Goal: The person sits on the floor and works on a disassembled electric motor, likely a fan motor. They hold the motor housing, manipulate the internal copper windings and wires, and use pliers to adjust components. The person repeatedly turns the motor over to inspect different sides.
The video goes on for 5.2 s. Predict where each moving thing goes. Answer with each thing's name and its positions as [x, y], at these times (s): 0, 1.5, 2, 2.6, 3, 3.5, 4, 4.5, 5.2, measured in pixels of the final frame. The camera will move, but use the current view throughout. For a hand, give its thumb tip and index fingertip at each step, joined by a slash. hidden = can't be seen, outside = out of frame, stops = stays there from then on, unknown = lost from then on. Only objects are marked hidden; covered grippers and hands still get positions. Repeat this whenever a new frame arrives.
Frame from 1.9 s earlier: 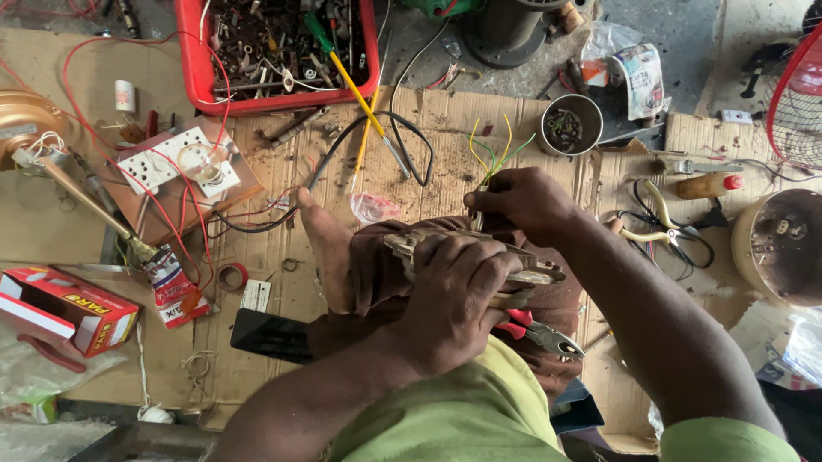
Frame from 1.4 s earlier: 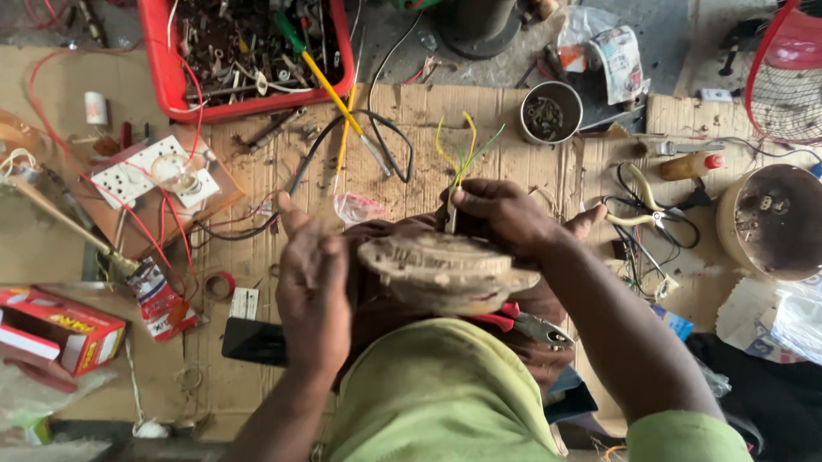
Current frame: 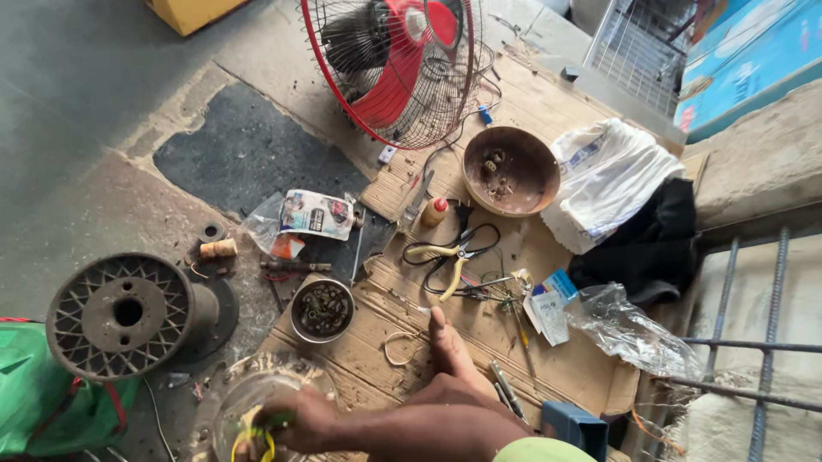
round metal fan motor with wires: [266, 411] [249, 364] [249, 369] [238, 385] [248, 380] [213, 410] [218, 390] [230, 382] [273, 380]
red-handled pliers: hidden [232, 349] [196, 350] [180, 379] [428, 424] outside stops
left hand: [248, 419]/[233, 423] [256, 388]/[202, 433] [260, 386]/[207, 423] [257, 396]/[198, 435] [226, 422]/[220, 419] [184, 445]/[172, 428] [178, 438]/[168, 404] [190, 436]/[176, 404] [277, 418]/[185, 426]
right hand: [262, 443]/[256, 430] [267, 333]/[268, 315] [200, 357]/[172, 356] [174, 378]/[143, 376] outside/[390, 459] [273, 388]/[265, 371] [284, 375]/[297, 376] [320, 330]/[321, 354] [327, 387]/[324, 372]

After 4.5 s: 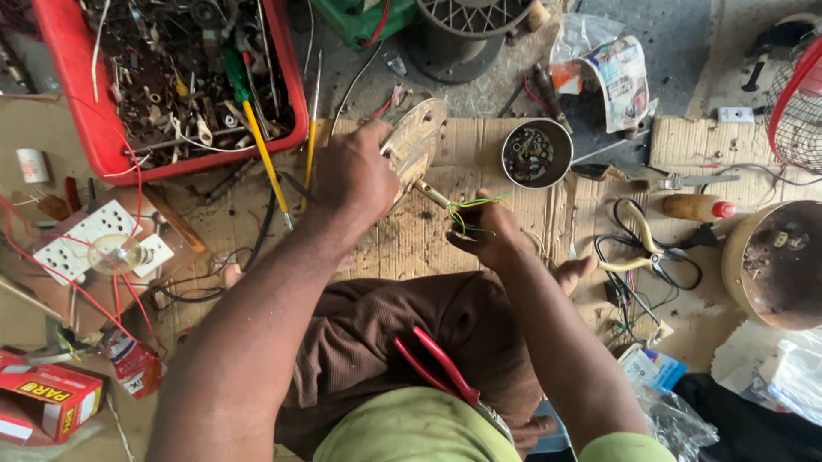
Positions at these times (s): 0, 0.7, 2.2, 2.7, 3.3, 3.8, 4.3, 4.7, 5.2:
round metal fan motor with wires: [410, 154] [441, 190] [430, 216] [426, 235] [384, 322] [406, 319] [433, 321] [425, 293] [411, 337]
left hand: [372, 162]/[383, 129] [439, 225]/[398, 157] [426, 254]/[401, 210] [340, 258]/[362, 242] [343, 415]/[359, 312] [393, 378]/[381, 278] [422, 395]/[420, 300] [422, 349]/[401, 293] [378, 371]/[391, 252]
right hand: [483, 193]/[464, 209] [447, 235]/[451, 222] [488, 192]/[453, 197] [477, 268]/[472, 253] [494, 334]/[480, 251] [448, 320]/[480, 223] [474, 316]/[494, 231] [459, 331]/[499, 262] [435, 417]/[502, 293]

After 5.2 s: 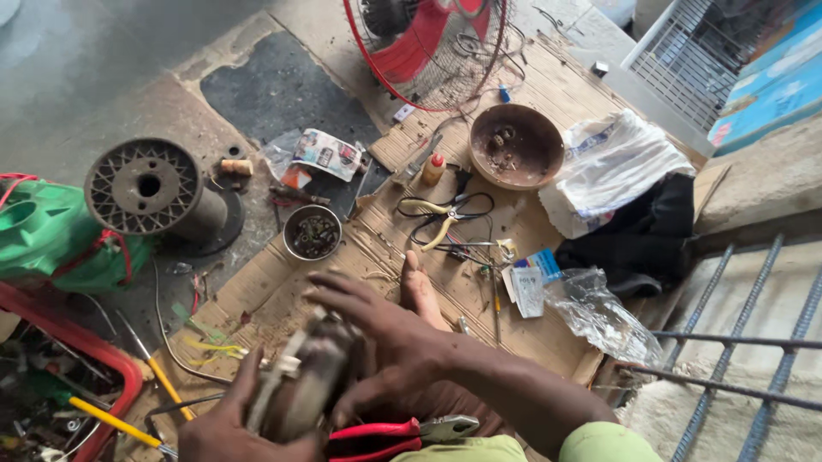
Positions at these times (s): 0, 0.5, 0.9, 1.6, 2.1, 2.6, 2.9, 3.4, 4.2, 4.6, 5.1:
round metal fan motor with wires: [306, 382] [320, 411] [330, 321] [300, 373] [260, 416] [267, 406] [273, 374] [268, 339] [273, 372] [275, 405] [286, 394]
left hand: [317, 434]/[264, 344] outside/[274, 368] [322, 384]/[260, 334] [289, 415]/[258, 356] outside/[193, 441] [291, 431]/[213, 394] [279, 382]/[211, 350] [269, 331]/[205, 312] [291, 397]/[218, 368] [292, 438]/[222, 407] [301, 419]/[223, 400]
right hand: [352, 417]/[315, 294] [365, 413]/[327, 362] [393, 312]/[376, 270] [348, 407]/[307, 312] [328, 405]/[289, 344] [326, 402]/[281, 347] [311, 367]/[269, 302] [285, 328]/[268, 267] [312, 373]/[292, 291] [329, 401]/[316, 324] [338, 386]/[316, 305]

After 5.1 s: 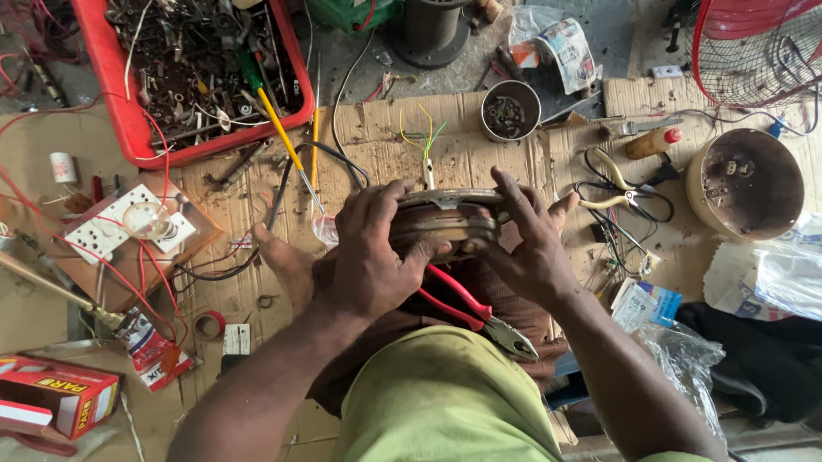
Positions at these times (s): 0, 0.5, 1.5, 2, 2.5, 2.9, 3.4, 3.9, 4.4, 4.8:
left hand: [448, 248]/[409, 184] [456, 250]/[420, 190] [458, 244]/[426, 184] [460, 241]/[428, 182] [455, 246]/[429, 187] stops
right hand: [472, 249]/[507, 173] [473, 253]/[515, 192] [477, 248]/[517, 190] [476, 247]/[518, 188] [476, 253]/[523, 191] [476, 254]/[529, 197] stops

